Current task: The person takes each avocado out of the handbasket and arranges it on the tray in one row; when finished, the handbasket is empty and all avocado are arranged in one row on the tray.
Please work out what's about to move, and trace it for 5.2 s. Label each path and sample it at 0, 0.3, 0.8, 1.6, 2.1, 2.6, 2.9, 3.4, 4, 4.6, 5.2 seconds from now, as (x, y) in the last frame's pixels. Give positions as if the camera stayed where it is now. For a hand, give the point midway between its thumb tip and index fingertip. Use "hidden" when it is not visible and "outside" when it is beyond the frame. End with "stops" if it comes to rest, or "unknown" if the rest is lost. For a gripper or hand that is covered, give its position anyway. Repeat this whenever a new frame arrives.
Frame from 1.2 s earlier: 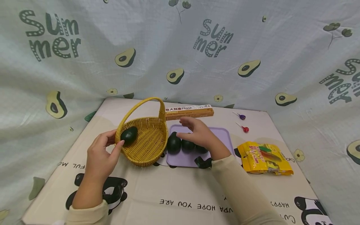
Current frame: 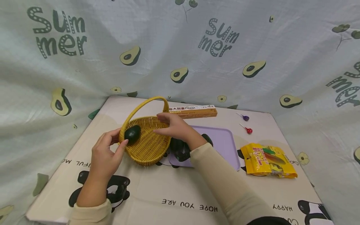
dark green avocado: (133, 134) (133, 134) (133, 134) (133, 134) (132, 135) (133, 134) (132, 134) (135, 131) (147, 126) (158, 126) (172, 127)
right hand: (153, 123) (149, 123) (142, 122) (133, 125) (129, 128) (128, 130) (126, 133) (129, 130) (140, 124) (151, 123) (164, 128)

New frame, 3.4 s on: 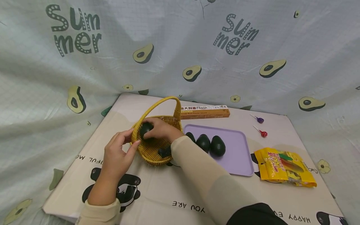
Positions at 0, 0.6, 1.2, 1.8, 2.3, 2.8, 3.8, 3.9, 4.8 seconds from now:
dark green avocado: (147, 131) (159, 127) (171, 127) (185, 128) (197, 129) (212, 130) (231, 135) (231, 136) (234, 144)
right hand: (140, 129) (151, 124) (163, 122) (176, 128) (188, 126) (203, 128) (223, 132) (225, 133) (229, 141)

